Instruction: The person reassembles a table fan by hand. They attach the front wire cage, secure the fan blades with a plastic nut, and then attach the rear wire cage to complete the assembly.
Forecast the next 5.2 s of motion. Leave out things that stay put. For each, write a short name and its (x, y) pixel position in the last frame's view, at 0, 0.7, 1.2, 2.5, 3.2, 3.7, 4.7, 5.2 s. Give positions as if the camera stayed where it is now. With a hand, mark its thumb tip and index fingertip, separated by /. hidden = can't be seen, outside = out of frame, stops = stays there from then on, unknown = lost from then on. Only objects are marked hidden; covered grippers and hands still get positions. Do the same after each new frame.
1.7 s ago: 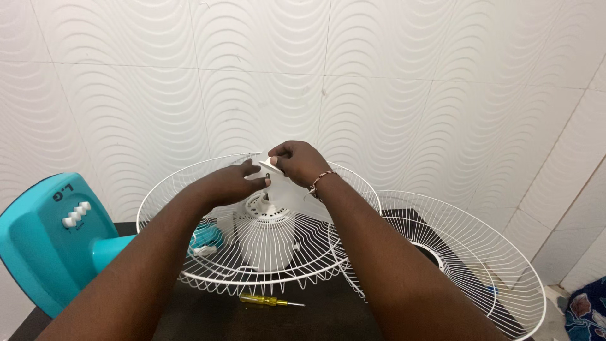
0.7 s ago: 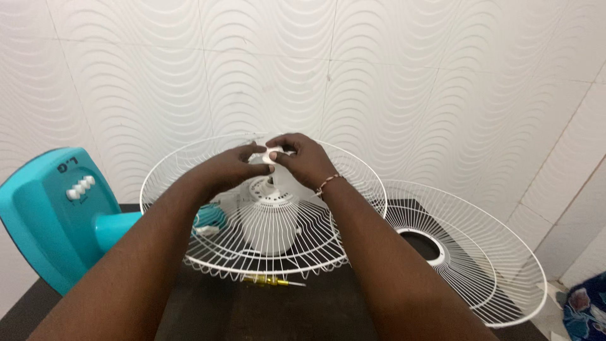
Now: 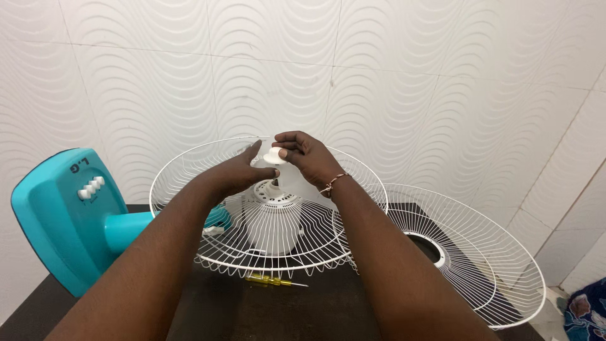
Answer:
left hand: (277, 177)/(254, 145) (277, 175)/(264, 158) (276, 175)/(264, 156) (275, 177)/(253, 155) (276, 176)/(263, 157) (275, 176)/(263, 148) (276, 175)/(261, 148) (277, 177)/(268, 157)

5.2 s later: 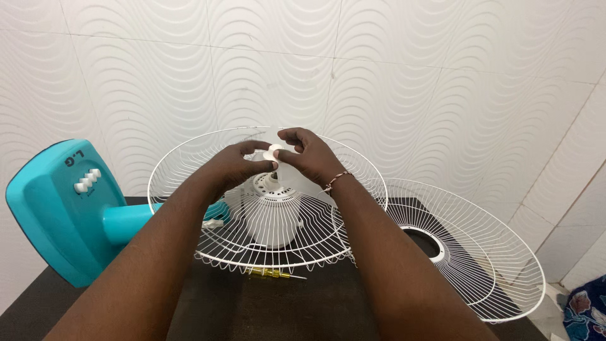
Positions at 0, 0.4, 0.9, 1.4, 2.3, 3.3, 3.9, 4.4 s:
left hand: (277, 171)/(267, 150) (278, 169)/(260, 148) (277, 169)/(262, 148) (280, 169)/(260, 142) (277, 173)/(256, 140) (277, 172)/(260, 164) (277, 174)/(262, 139) (277, 175)/(265, 146)

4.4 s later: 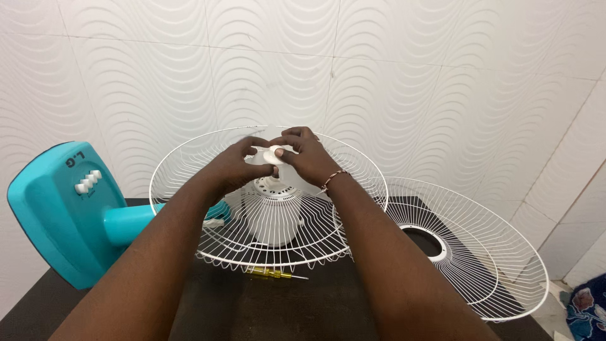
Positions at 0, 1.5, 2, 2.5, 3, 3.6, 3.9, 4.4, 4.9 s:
left hand: (276, 176)/(265, 147) (259, 175)/(254, 145) (260, 171)/(257, 146) (264, 174)/(259, 148) (263, 178)/(257, 147) (289, 175)/(258, 143) (300, 194)/(257, 146) (255, 193)/(265, 147) (266, 197)/(252, 163)
right hand: (271, 153)/(275, 145) (261, 146)/(279, 153) (258, 146)/(285, 159) (271, 155)/(284, 159) (261, 147)/(290, 158) (264, 140)/(288, 155) (277, 144)/(288, 151) (267, 144)/(292, 155) (272, 139)/(285, 148)

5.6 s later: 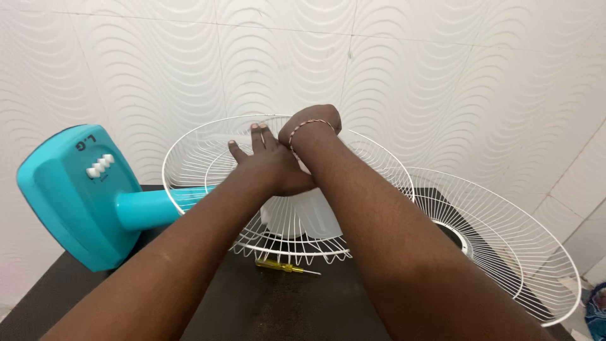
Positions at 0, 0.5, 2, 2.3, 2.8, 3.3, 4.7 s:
translucent fan blades: (300, 165) (295, 159) (284, 156) (289, 156) (285, 159) (281, 159) (282, 163)
left hand: (330, 184)/(288, 137) (321, 187)/(283, 131) (265, 176)/(257, 125) (254, 175)/(262, 127) (259, 182)/(263, 128) (248, 182)/(259, 139) (242, 176)/(261, 148)
right hand: (295, 137)/(306, 147) (288, 130)/(303, 140) (276, 137)/(314, 151) (285, 128)/(311, 152) (274, 141)/(289, 132) (276, 137)/(297, 129) (263, 135)/(294, 130)

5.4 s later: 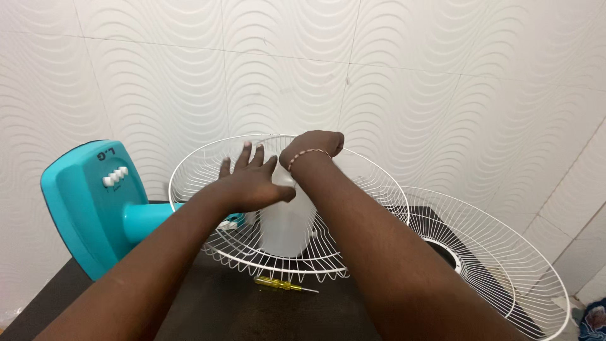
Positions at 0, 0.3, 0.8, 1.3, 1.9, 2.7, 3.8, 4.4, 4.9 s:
left hand: (293, 201)/(273, 155) (315, 213)/(275, 157) (299, 210)/(271, 144) (274, 205)/(275, 157) (310, 203)/(284, 166) (322, 200)/(283, 173) (294, 212)/(274, 161) (285, 214)/(275, 161) (287, 203)/(270, 160)
right hand: (297, 159)/(308, 166) (291, 154)/(305, 163) (284, 148)/(304, 158) (283, 153)/(309, 161) (289, 151)/(306, 163) (284, 149)/(303, 162) (282, 151)/(307, 161) (281, 156)/(312, 164) (287, 154)/(313, 169)

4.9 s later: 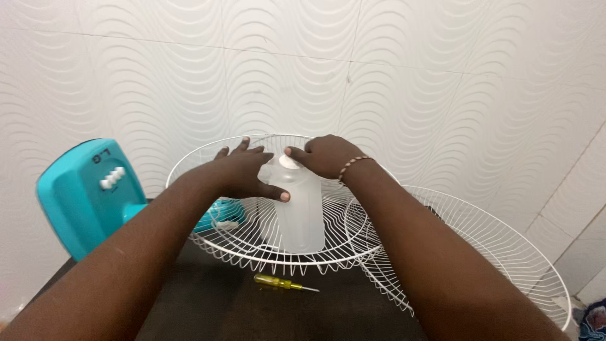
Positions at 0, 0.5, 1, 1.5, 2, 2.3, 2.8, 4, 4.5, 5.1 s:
teal table fan with attached wire cage: (225, 211) (209, 217) (209, 217) (212, 210) stops
left hand: (286, 201)/(269, 157) (199, 163)/(197, 146) (193, 228)/(180, 203) (207, 226)/(197, 199) (205, 227)/(198, 198) (207, 227)/(198, 199) (209, 229)/(197, 201) (223, 235)/(200, 200) (217, 232)/(198, 198) (222, 236)/(198, 198)
right hand: (286, 151)/(312, 166) (275, 202)/(288, 204) (214, 285)/(231, 292) (216, 216)/(228, 222) (238, 236)/(247, 238) (238, 231)/(246, 233) (245, 234)/(244, 239) (237, 238)/(245, 220) (242, 242)/(240, 221) (238, 252)/(244, 227)

